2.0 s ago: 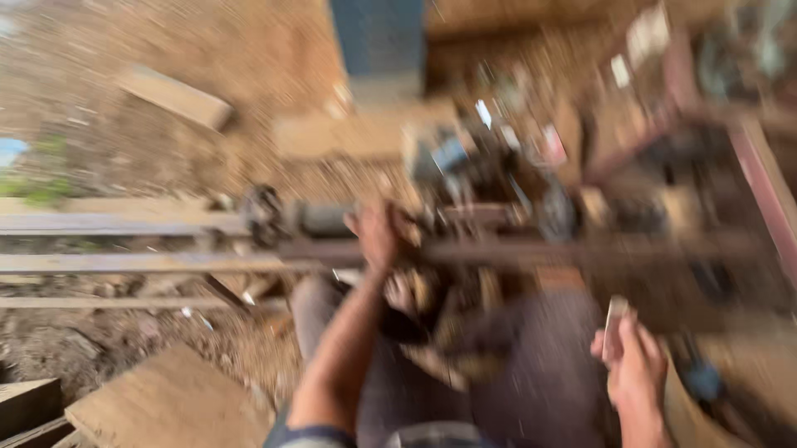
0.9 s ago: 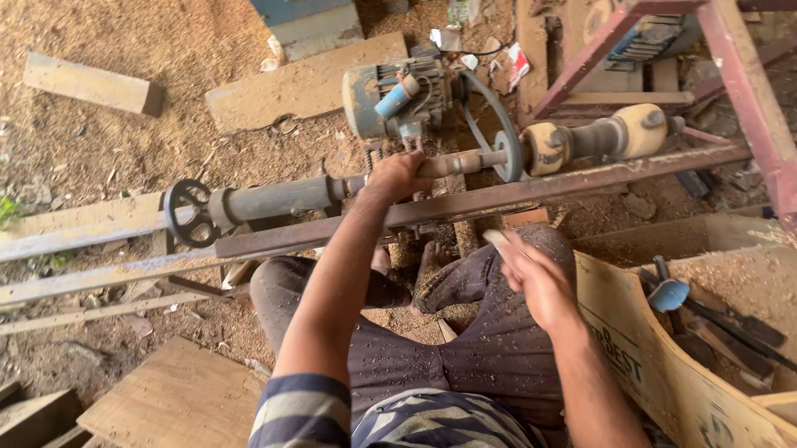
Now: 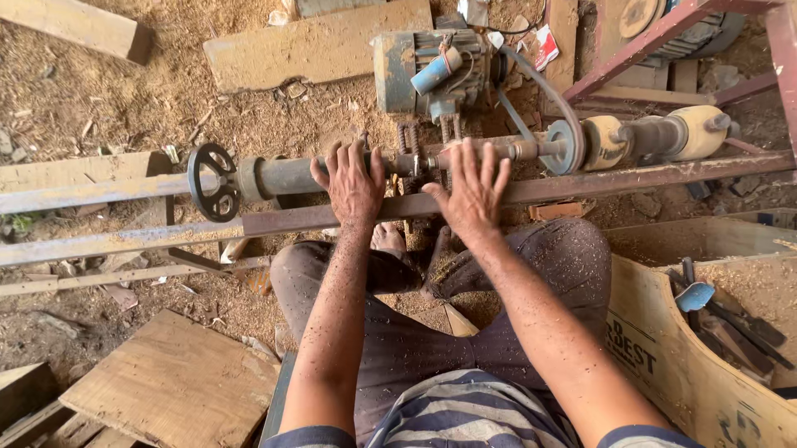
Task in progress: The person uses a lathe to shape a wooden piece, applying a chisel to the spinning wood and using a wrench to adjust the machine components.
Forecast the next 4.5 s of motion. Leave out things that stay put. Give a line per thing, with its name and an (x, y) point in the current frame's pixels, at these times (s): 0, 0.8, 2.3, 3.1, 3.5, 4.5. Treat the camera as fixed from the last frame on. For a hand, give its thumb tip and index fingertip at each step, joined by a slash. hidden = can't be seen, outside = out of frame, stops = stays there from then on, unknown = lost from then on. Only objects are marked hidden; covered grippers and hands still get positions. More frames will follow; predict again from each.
right hand: (427, 187)/(458, 144) (443, 181)/(477, 141) (447, 174)/(483, 137) (425, 182)/(458, 139) (456, 174)/(487, 135) (426, 180)/(455, 140)

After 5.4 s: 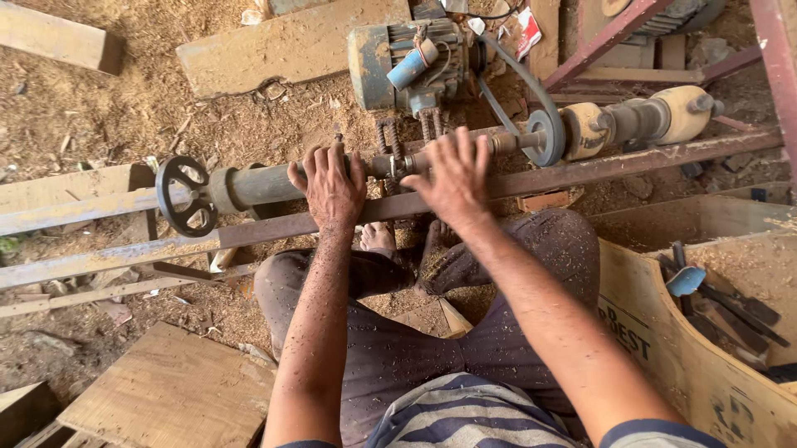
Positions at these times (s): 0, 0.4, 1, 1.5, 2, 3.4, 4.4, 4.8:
reddish sandpaper piece: hidden hidden hidden hidden (615, 182) (703, 307) stops
dark metal handwheel: (187, 197) (187, 197) (187, 197) (187, 197) (187, 197) (187, 197) (165, 201) (184, 201)
left hand: (354, 155)/(338, 145) (345, 155)/(328, 146) (354, 153)/(336, 144) (351, 156)/(336, 150) (356, 157)/(335, 145) (257, 180)/(245, 163) (195, 120)/(180, 128) (155, 155)/(138, 157)
right hand: (404, 180)/(433, 142) (427, 170)/(457, 134) (426, 169)/(461, 131) (434, 165)/(464, 130) (635, 198)/(634, 184) (562, 201)/(571, 179) (431, 177)/(453, 152) (432, 173)/(453, 148)

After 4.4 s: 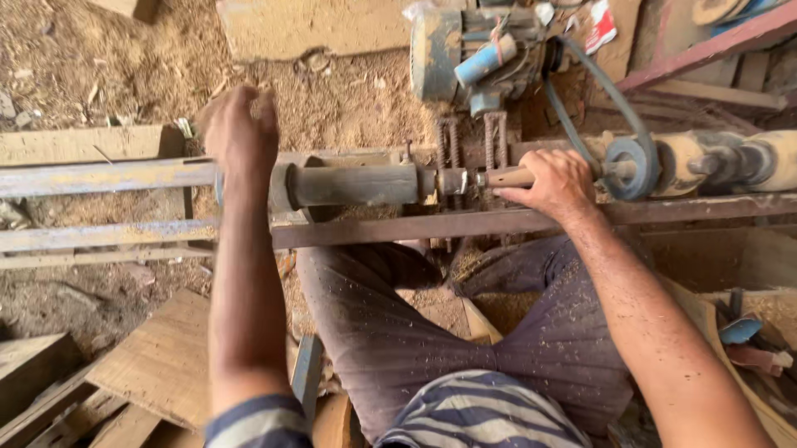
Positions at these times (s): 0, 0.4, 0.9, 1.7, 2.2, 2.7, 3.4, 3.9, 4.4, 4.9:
blue sandpaper piece: (740, 330) (740, 330) (740, 330) (742, 324) (735, 326) (764, 336) stops
dark metal handwheel: (224, 184) (243, 186) (245, 168) hidden hidden hidden hidden hidden hidden hidden
left hand: (265, 107)/(247, 111) (224, 141)/(204, 140) (225, 149)/(221, 171) (324, 140)/(316, 145) (310, 151)/(301, 150) (300, 170)/(288, 161) (460, 118)/(463, 94) (665, 209)/(699, 152) (672, 206)/(695, 141) (719, 177)/(747, 117)
right hand: (499, 193)/(527, 170) (502, 190)/(528, 166) (499, 195)/(528, 166) (741, 319)/(773, 331) (777, 333)/(793, 332) (602, 407)/(598, 391) (590, 422)/(597, 401) (614, 386)/(582, 381) (705, 220)/(686, 213) (704, 127)/(737, 117)

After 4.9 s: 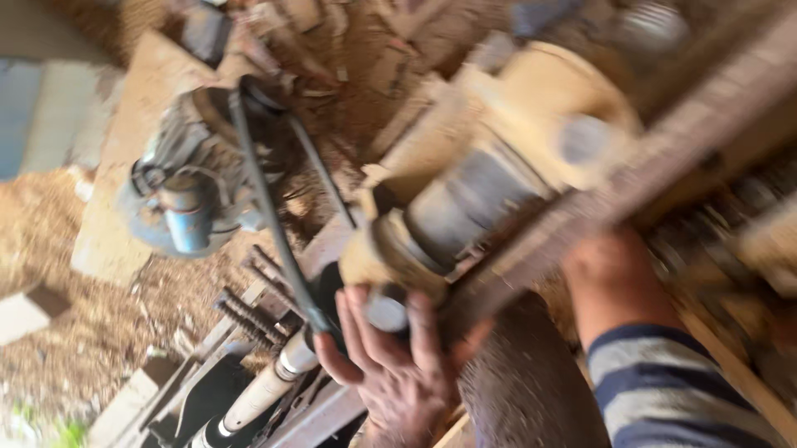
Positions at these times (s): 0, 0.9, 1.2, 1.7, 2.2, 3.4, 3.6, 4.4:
dark steel wrench: hidden hidden hidden (642, 300) outside outside outside outside
left hand: (484, 320)/(405, 293) (484, 321)/(414, 295) (496, 357)/(428, 312) (491, 423)/(424, 392) outside outside outside outside/(224, 447)
right hand: (460, 136)/(481, 94) (376, 288)/(335, 315) (430, 232)/(421, 215) (601, 317)/(604, 299) outside outside outside outside

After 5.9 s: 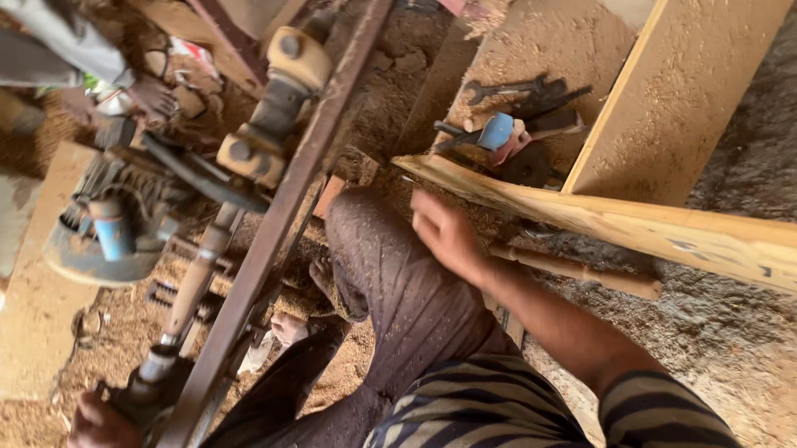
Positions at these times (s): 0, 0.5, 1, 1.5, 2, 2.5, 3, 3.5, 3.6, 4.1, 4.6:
left hand: (121, 392)/(120, 391) (235, 280)/(226, 259) (336, 140)/(321, 95) (331, 146)/(320, 100) (326, 136)/(321, 102) (338, 131)/(327, 96) (337, 137)/(323, 94) (323, 134)/(322, 94) stops
right hand: (424, 220)/(423, 200) (449, 261)/(445, 267) (415, 267)/(427, 236) (409, 269)/(421, 240) (567, 232)/(565, 235) (554, 214)/(548, 216) (555, 212)/(556, 219) (577, 207)/(575, 213) (581, 204)/(577, 210) (615, 196)/(608, 200) (580, 196)/(581, 201)

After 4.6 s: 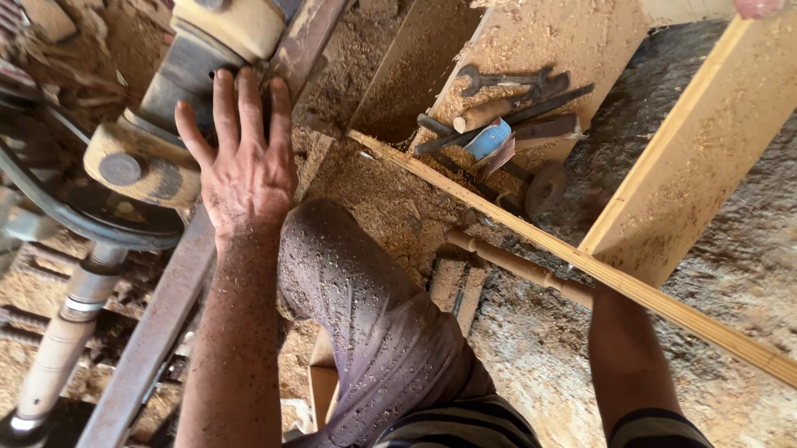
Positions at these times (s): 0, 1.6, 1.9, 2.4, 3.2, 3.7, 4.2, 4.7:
shiny silver wrench: hidden (406, 320) (329, 401) outside outside outside outside hidden
left hand: (275, 130)/(272, 78) (176, 437)/(163, 428) outside outside outside outside outside outside
right hand: (576, 195)/(575, 197) (421, 336)/(402, 318) (330, 410)/(324, 396) outside outside outside (13, 417)/(26, 385) (44, 351)/(47, 349)

